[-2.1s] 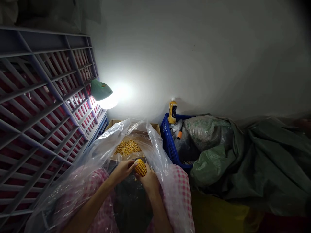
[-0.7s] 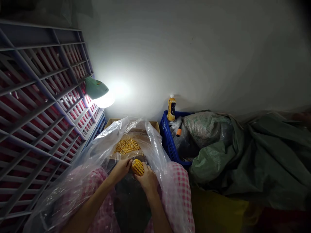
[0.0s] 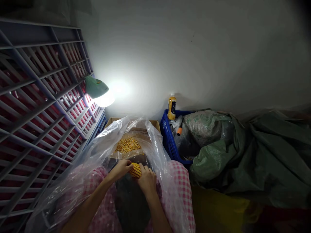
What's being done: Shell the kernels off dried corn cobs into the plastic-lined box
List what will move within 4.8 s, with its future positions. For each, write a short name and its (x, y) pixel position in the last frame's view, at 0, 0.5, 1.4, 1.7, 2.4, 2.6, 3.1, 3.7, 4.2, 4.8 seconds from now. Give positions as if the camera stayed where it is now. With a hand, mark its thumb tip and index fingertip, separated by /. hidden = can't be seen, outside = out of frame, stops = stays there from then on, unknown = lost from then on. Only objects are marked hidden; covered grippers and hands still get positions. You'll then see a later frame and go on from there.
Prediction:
left hand: (132, 165)/(133, 169) (138, 161)/(138, 161) (133, 166)/(138, 160) (133, 162)/(139, 159) (134, 165)/(138, 163) (132, 162)/(137, 160) (131, 165)/(137, 162) (132, 167)/(137, 163) (136, 168)/(137, 166) (135, 171)/(138, 164)
right hand: (136, 176)/(139, 164) (137, 175)/(142, 161) (139, 174)/(141, 161) (142, 173)/(144, 159) (142, 175)/(140, 161) stops

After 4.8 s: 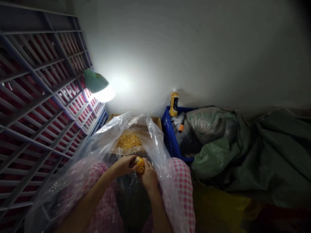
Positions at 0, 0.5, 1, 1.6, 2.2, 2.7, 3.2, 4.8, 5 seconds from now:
dried yellow corn cob: (140, 166) (139, 167) (139, 167) (141, 167) (143, 165) (142, 167) (141, 168) (143, 173) (142, 173)

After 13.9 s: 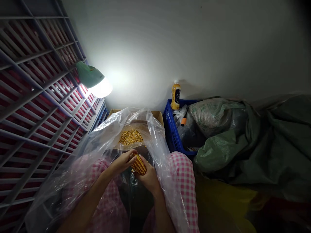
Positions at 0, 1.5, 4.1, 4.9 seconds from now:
dried yellow corn cob: (139, 166) (137, 166) (127, 152) (128, 153)
orange-handled screwdriver: (184, 120) (184, 120) (178, 127) (145, 161)
left hand: (137, 157)/(138, 156) (133, 161)/(136, 155) (123, 144)/(134, 144) (123, 144)/(133, 144)
right hand: (135, 174)/(138, 155) (136, 173)/(138, 156) (177, 123)/(179, 126) (135, 160)/(143, 161)

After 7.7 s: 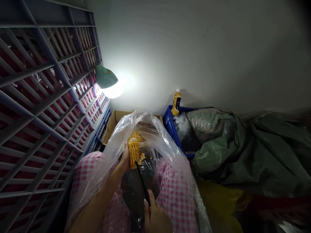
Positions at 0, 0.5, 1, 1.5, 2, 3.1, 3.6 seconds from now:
orange-handled screwdriver: (145, 190) (142, 190) (157, 183) (151, 195) (151, 196) (149, 189) (147, 189)
right hand: (147, 200)/(146, 191) (143, 197)/(143, 190) (157, 189)/(154, 185) (152, 199)/(150, 193) (152, 200)/(150, 194) (149, 192)/(147, 187) (147, 191)/(145, 185)

